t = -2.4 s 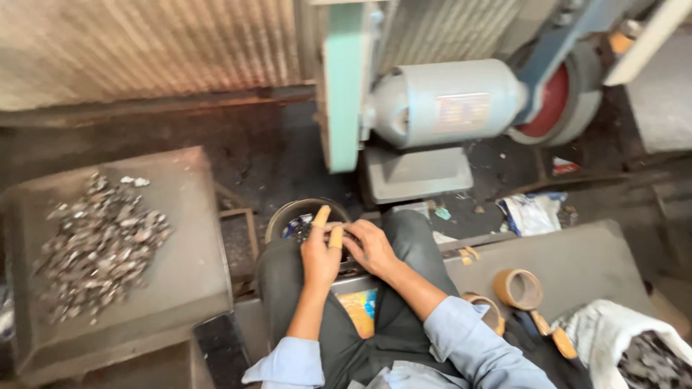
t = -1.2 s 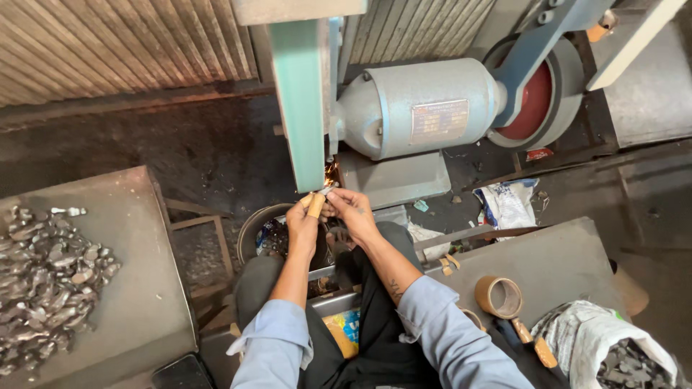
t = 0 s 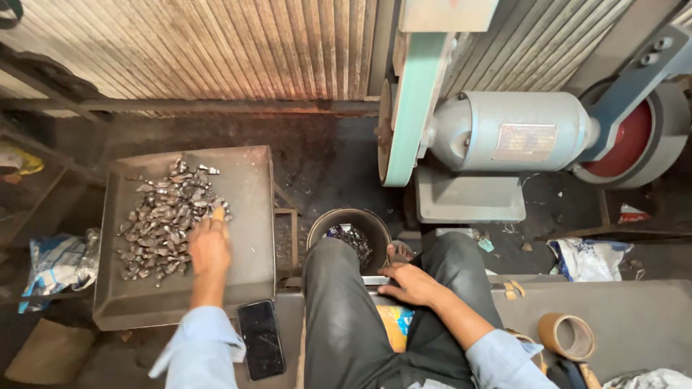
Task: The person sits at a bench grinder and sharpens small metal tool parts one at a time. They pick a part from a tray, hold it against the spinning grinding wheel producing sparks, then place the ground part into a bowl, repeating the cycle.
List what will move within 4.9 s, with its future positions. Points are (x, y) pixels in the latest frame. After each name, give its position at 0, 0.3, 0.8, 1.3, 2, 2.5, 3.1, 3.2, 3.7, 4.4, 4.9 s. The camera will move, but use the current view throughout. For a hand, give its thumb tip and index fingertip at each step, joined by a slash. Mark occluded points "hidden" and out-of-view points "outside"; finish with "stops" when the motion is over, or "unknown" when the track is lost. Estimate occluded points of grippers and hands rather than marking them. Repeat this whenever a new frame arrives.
small metal tool part: hidden (371, 244) (398, 238) (403, 211) (407, 197) hidden hidden hidden hidden hidden hidden
small metal tool part: hidden (210, 266) (210, 266) (210, 266) (210, 266) (295, 259) (400, 251) (404, 249) (411, 219) (406, 193) hidden
left hand: (223, 229)/(221, 209) (366, 247)/(360, 223) (396, 248)/(392, 231) (395, 220)/(398, 213) (403, 200)/(405, 195) (214, 268)/(216, 262) (391, 252)/(396, 246) (398, 261)/(397, 247) (396, 229)/(399, 221) (399, 200)/(401, 199) (213, 246)/(210, 233)
right hand: (381, 292)/(378, 271) (379, 258)/(370, 241) (406, 239)/(394, 237) (409, 217)/(402, 213) (410, 200)/(404, 197) (373, 285)/(372, 262) (402, 255)/(399, 246) (407, 248)/(401, 244) (409, 228)/(401, 225) (406, 199)/(402, 199) (383, 268)/(381, 251)

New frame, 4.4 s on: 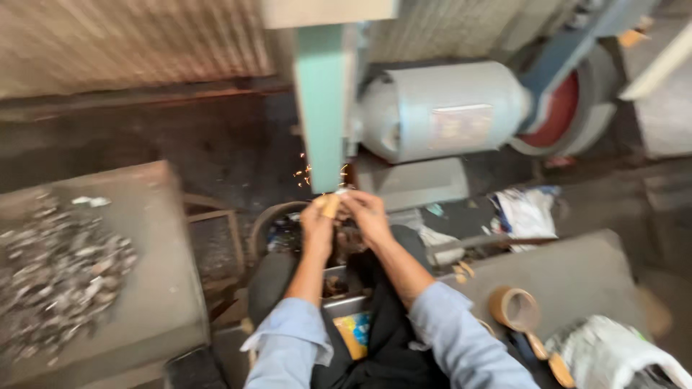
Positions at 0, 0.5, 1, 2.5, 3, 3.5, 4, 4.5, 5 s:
small metal tool part: hidden hidden (287, 249) (329, 230) hidden hidden hidden hidden hidden
small metal tool part: hidden hidden hidden hidden (198, 245) (345, 242) (339, 191) (344, 195) hidden
left hand: (336, 197)/(339, 195) (123, 291)/(115, 277) (278, 259)/(274, 246) (241, 243)/(231, 230) (195, 255)/(189, 243) (337, 252)/(340, 240) (333, 198)/(339, 194) (326, 210)/(322, 199) (140, 253)/(138, 242)
right hand: (344, 196)/(340, 195) (329, 278)/(325, 258) (315, 271)/(305, 259) (342, 248)/(341, 239) (314, 296)/(307, 272) (352, 248)/(342, 244) (341, 194)/(333, 193) (341, 213)/(342, 204) (316, 285)/(311, 261)

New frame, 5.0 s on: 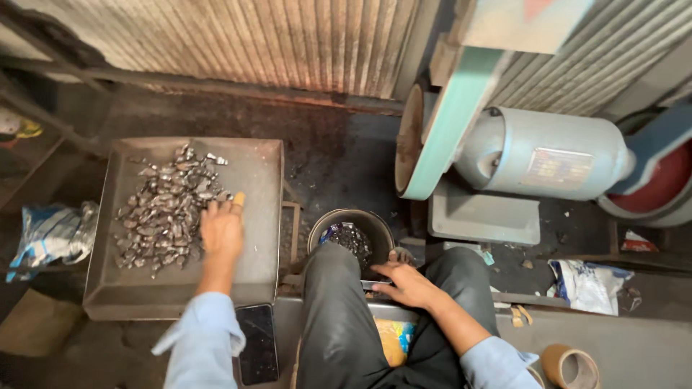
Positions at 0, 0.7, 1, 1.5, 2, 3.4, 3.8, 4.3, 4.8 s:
small metal tool part: hidden (412, 239) (416, 212) (423, 210) hidden hidden hidden hidden hidden
left hand: (238, 216)/(238, 206) (401, 245)/(400, 232) (408, 216)/(414, 213) (414, 213)/(418, 203) (210, 229)/(207, 213) (407, 212)/(413, 212) (415, 213)/(416, 204) (215, 233)/(217, 226) (399, 259)/(390, 237)
right hand: (376, 287)/(375, 265) (414, 246)/(408, 241) (419, 215)/(413, 214) (425, 219)/(419, 215) (375, 295)/(374, 272) (419, 209)/(412, 209) (426, 216)/(419, 212) (373, 295)/(372, 271) (395, 273)/(399, 254)

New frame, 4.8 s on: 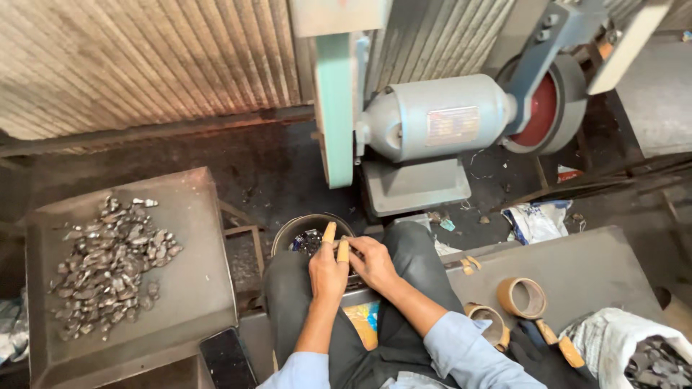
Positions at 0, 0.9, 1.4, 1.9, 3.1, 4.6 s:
small metal tool part: (337, 244) (352, 192) (358, 204) hidden hidden hidden
left hand: (344, 242)/(331, 224) (347, 199)/(351, 197) (327, 211)/(321, 202) (178, 277)/(159, 259) (347, 212)/(352, 207) (164, 279)/(142, 281)
right hand: (347, 256)/(346, 238) (353, 191)/(348, 193) (357, 218)/(357, 220) (334, 290)/(330, 271) (361, 205)/(354, 206) (341, 292)/(338, 275)

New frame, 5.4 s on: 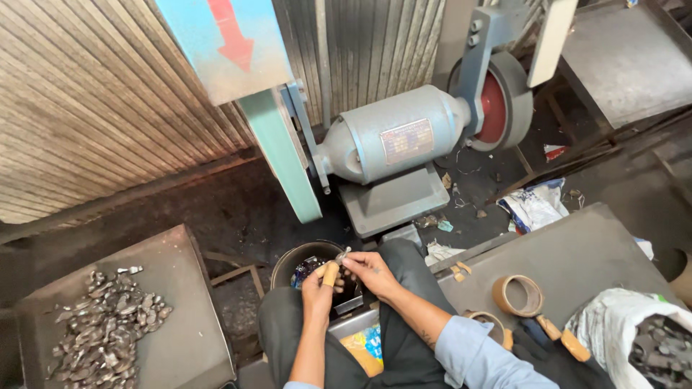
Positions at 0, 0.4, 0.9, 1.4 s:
small metal tool part: (342, 256) (332, 227) (331, 221) (346, 287)
left hand: (334, 269)/(336, 259) (326, 238)/(333, 231) (327, 228)/(332, 222) (341, 305)/(333, 294)
right hand: (345, 261)/(337, 264) (335, 228)/(328, 231) (332, 220)/(326, 226) (354, 297)/(338, 282)

